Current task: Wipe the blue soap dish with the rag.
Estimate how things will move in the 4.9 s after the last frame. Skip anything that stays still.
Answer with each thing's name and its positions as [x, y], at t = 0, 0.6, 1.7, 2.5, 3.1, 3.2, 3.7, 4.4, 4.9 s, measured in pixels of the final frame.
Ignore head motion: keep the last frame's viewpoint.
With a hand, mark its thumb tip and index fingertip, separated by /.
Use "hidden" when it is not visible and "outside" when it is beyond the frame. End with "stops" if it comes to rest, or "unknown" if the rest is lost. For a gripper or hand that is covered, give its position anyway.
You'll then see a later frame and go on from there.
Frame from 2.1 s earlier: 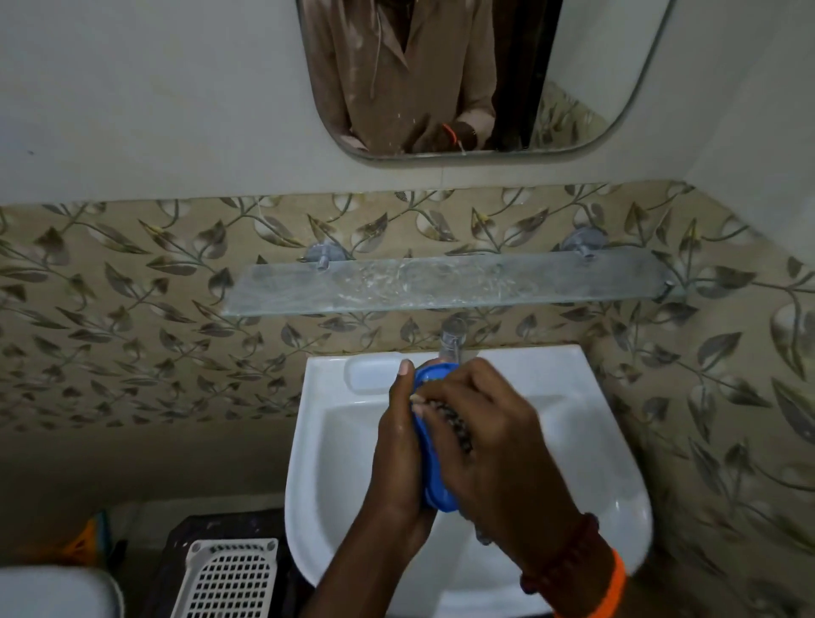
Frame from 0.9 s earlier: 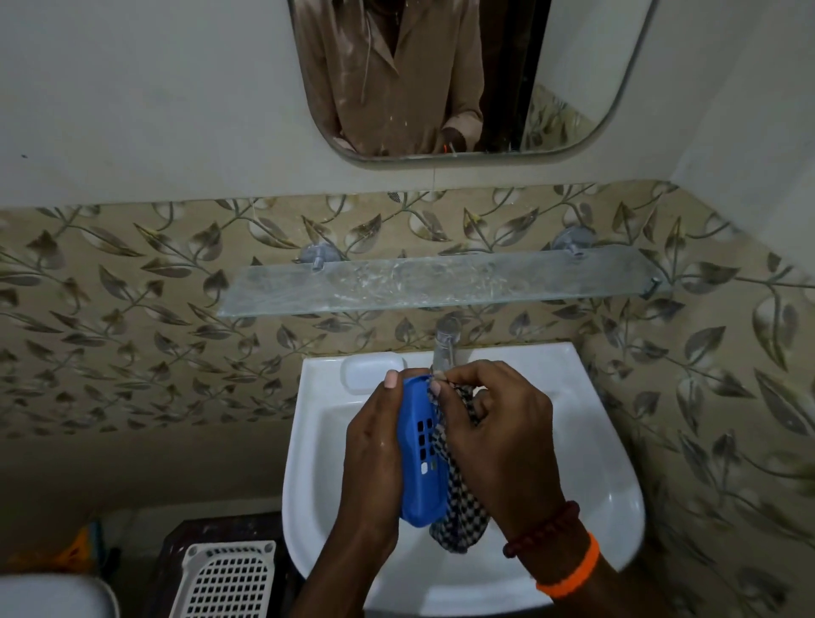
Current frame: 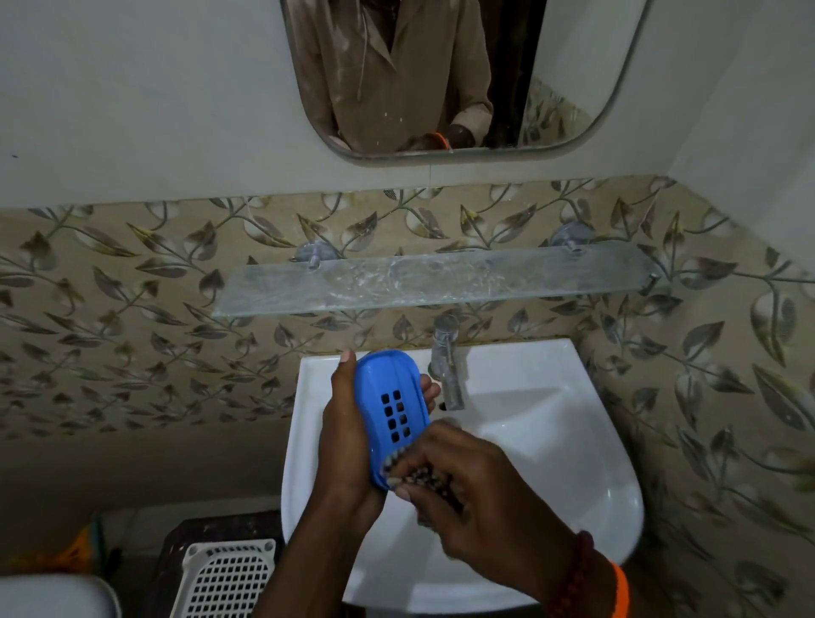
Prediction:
blue soap dish: [393, 417] [438, 435] [435, 449] [425, 436] [421, 441] [420, 442] [429, 462] [398, 423] [412, 421]
black and white checkered rag: [423, 477] [472, 548] [462, 437] [453, 502] [461, 495] [458, 502] [484, 435] [469, 513] [436, 471]
left hand: [356, 357]/[416, 373] [389, 373]/[432, 383] [433, 391]/[452, 363] [417, 374]/[437, 349] [420, 379]/[434, 346] [420, 376]/[429, 345] [440, 397]/[445, 358] [372, 358]/[394, 334] [398, 357]/[420, 339]
right hand: [398, 483]/[397, 471] [475, 433]/[467, 427] [445, 404]/[440, 392] [446, 400]/[445, 393] [436, 382]/[441, 391] [437, 379]/[443, 392] [461, 386]/[445, 384] [434, 444]/[423, 445] [410, 456]/[403, 457]

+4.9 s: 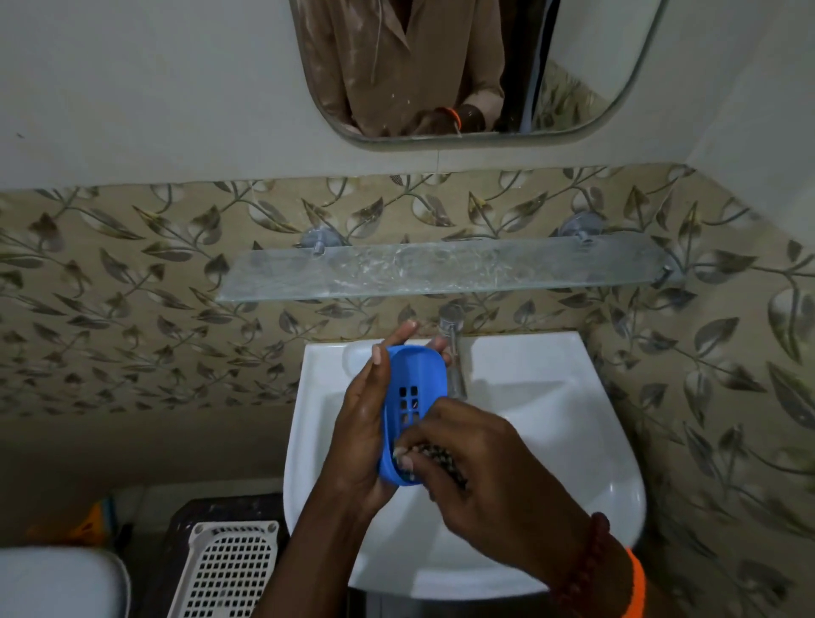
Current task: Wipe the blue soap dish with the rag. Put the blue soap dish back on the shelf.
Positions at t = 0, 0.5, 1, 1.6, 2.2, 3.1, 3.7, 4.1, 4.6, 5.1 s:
blue soap dish: [413, 410] [421, 414] [417, 357] [442, 309] [451, 343] [432, 267] [444, 251] [440, 258] stops
black and white checkered rag: [436, 461] [512, 499] [491, 495] [516, 393] [480, 308] [551, 383] [515, 363] [500, 365] [492, 393] [424, 450]
left hand: [399, 345]/[423, 328] [396, 344]/[410, 323] [385, 313]/[388, 293] [428, 327]/[391, 271] [457, 365]/[432, 279] [434, 287]/[386, 231] [439, 266]/[407, 225] [436, 274]/[400, 231] [398, 275]/[375, 253] [356, 363]/[335, 355]
right hand: [409, 446]/[402, 446] [460, 420]/[451, 419] [475, 430]/[460, 395] [521, 321]/[517, 308] [450, 302]/[455, 300] [495, 311]/[492, 278] [476, 285]/[493, 241] [470, 290]/[489, 247] [466, 323]/[481, 309] [416, 421]/[422, 411]

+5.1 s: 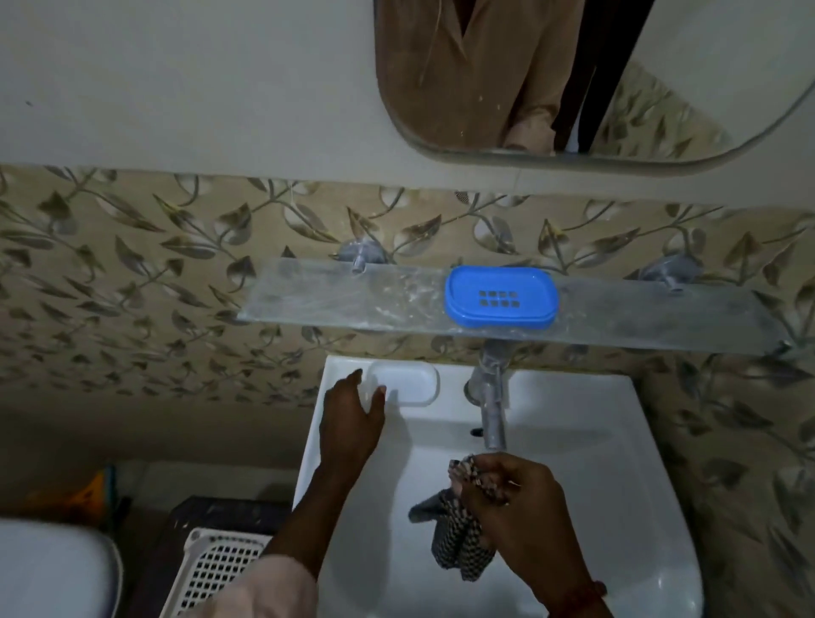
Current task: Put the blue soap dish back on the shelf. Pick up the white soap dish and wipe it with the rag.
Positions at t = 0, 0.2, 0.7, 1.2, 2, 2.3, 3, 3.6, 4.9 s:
white soap dish lid: [401, 382] [401, 382] [418, 464] [439, 467] [449, 483] [451, 525] [478, 453] [481, 493] hidden
black and white checkered rag: [461, 522] [461, 510] [478, 527] [452, 576] [452, 566] [474, 572] [498, 590] [566, 571] [504, 544]
left hand: [383, 391]/[359, 376] [372, 377]/[360, 375] [405, 423]/[408, 421] [433, 435]/[492, 478] [434, 419]/[470, 451] [461, 445]/[504, 486] [486, 451]/[510, 479] [429, 416]/[466, 437] [482, 431]/[482, 453]
right hand: [453, 483]/[461, 472] [461, 490]/[452, 496] [492, 467]/[484, 459] [449, 489]/[454, 481] [453, 567]/[436, 495] [458, 529]/[449, 499] [484, 506]/[453, 501] [591, 492]/[587, 472] [534, 452]/[516, 430]

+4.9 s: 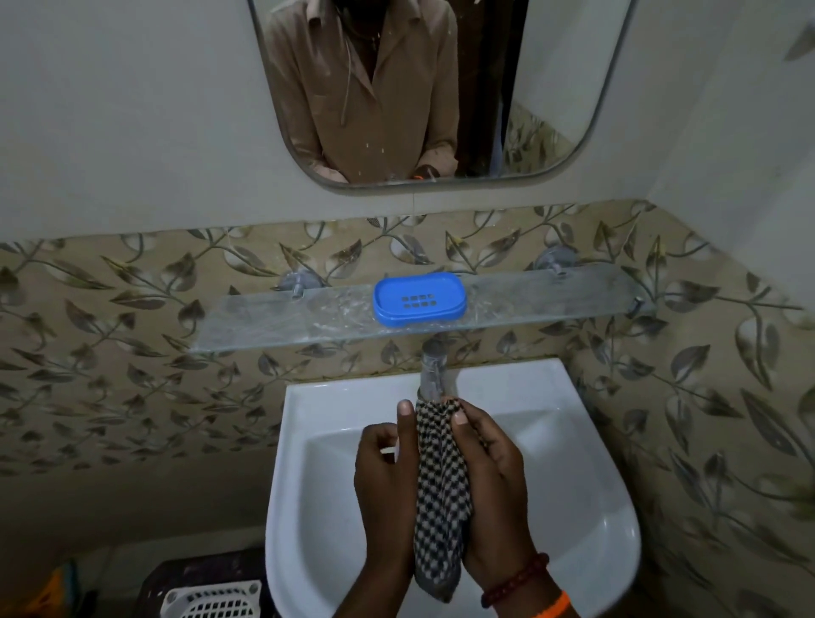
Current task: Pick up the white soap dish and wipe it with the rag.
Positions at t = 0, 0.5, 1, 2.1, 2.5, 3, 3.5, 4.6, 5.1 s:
white soap dish lid: hidden hidden hidden [407, 445] [393, 423] [396, 425] [393, 425] [402, 444] [316, 486]
black and white checkered rag: [441, 497] [453, 496] [441, 511] [489, 415] [448, 451] [452, 439] [427, 488] [413, 462] [368, 403]
left hand: [408, 404]/[418, 430] [441, 431]/[466, 438] [423, 424]/[459, 434] [416, 478]/[419, 437] [402, 417]/[423, 417] [398, 425]/[404, 405] [384, 427]/[398, 415] [367, 429]/[405, 429] [277, 453]/[325, 460]
right hand: [455, 416]/[440, 402] [464, 397]/[451, 394] [418, 409]/[432, 407] [487, 380]/[485, 394] [417, 466]/[449, 448] [430, 451]/[448, 429] [407, 503]/[416, 470] [404, 478]/[406, 460] [379, 432]/[386, 419]

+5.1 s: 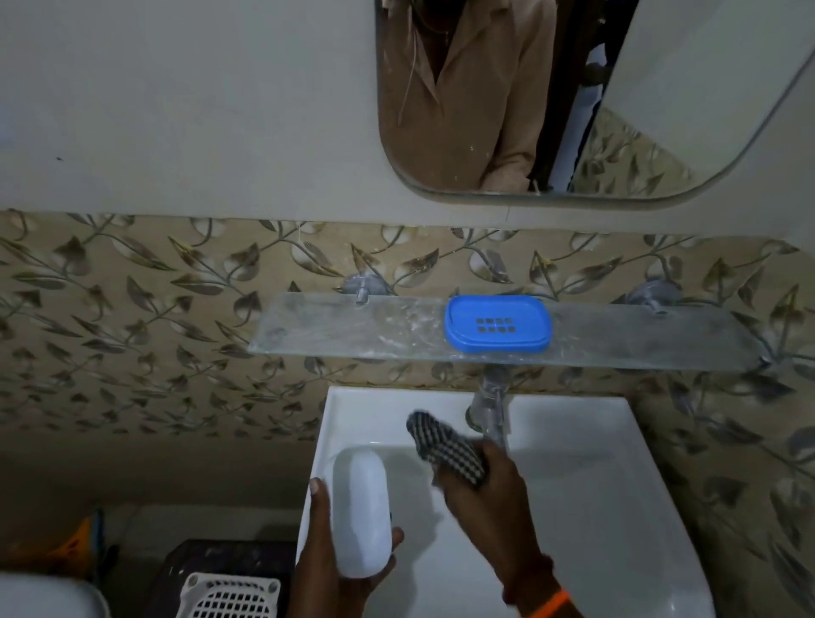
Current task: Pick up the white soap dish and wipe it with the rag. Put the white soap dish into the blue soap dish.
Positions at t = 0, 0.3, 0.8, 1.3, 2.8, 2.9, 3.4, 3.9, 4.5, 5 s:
blue soap dish: [497, 324] [497, 324] [497, 324] [497, 324] [504, 328] [505, 331] [503, 408] [522, 453] [527, 466] [519, 412]
white soap dish lid: [360, 512] [369, 506] [383, 494] [420, 480] [626, 388] [629, 388] [656, 387] [575, 421] [553, 430] [522, 375]
black and white checkered rag: [446, 447] [400, 405] [406, 409] [462, 421] stops
right hand: [436, 464]/[444, 451] [430, 427]/[420, 395] [427, 462]/[419, 388] [518, 333]/[524, 278] [684, 357]/[596, 358] [688, 359]/[597, 360] [719, 369]/[684, 310] [571, 462]/[564, 381] [556, 475]/[535, 390] [576, 426]/[572, 347]

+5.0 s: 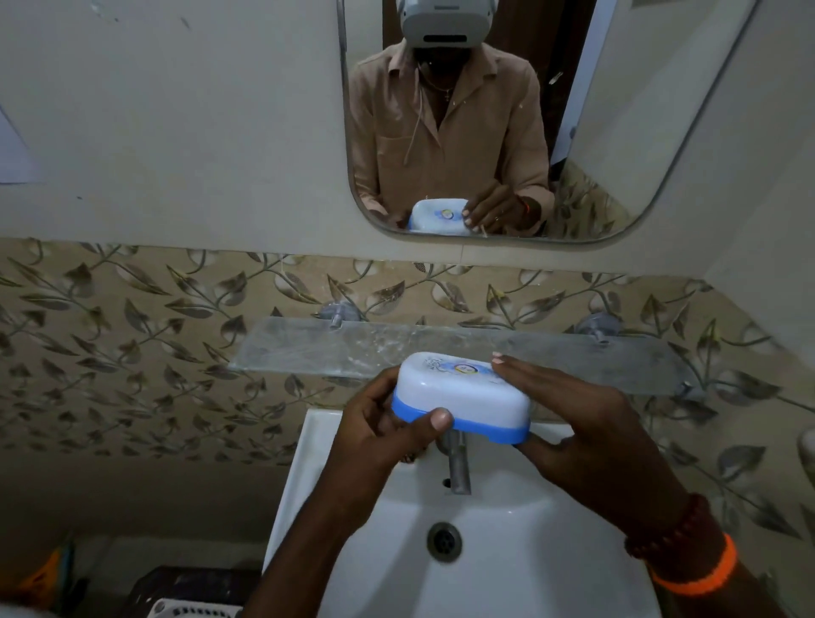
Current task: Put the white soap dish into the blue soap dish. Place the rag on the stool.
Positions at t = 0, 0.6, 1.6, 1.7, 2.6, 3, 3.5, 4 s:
blue soap dish: [460, 423] [467, 365] [469, 366] [469, 366] [469, 366] [469, 366] hidden hidden
white soap dish lid: [462, 390] [470, 334] [470, 338] [470, 338] [470, 338] [470, 338] hidden hidden
black and white checkered rag: [385, 415] [385, 415] [385, 415] [367, 401] [284, 474] outside hidden outside
left hand: [444, 415]/[430, 368] [461, 369]/[440, 308] [389, 468]/[381, 451] [392, 465]/[379, 439] [338, 440]/[348, 442] [238, 528]/[249, 504] outside outside
right hand: [507, 436]/[500, 365] [495, 368]/[492, 314] [410, 473]/[401, 452] [404, 469]/[404, 438] [360, 491]/[367, 458] [237, 560]/[235, 519] outside outside

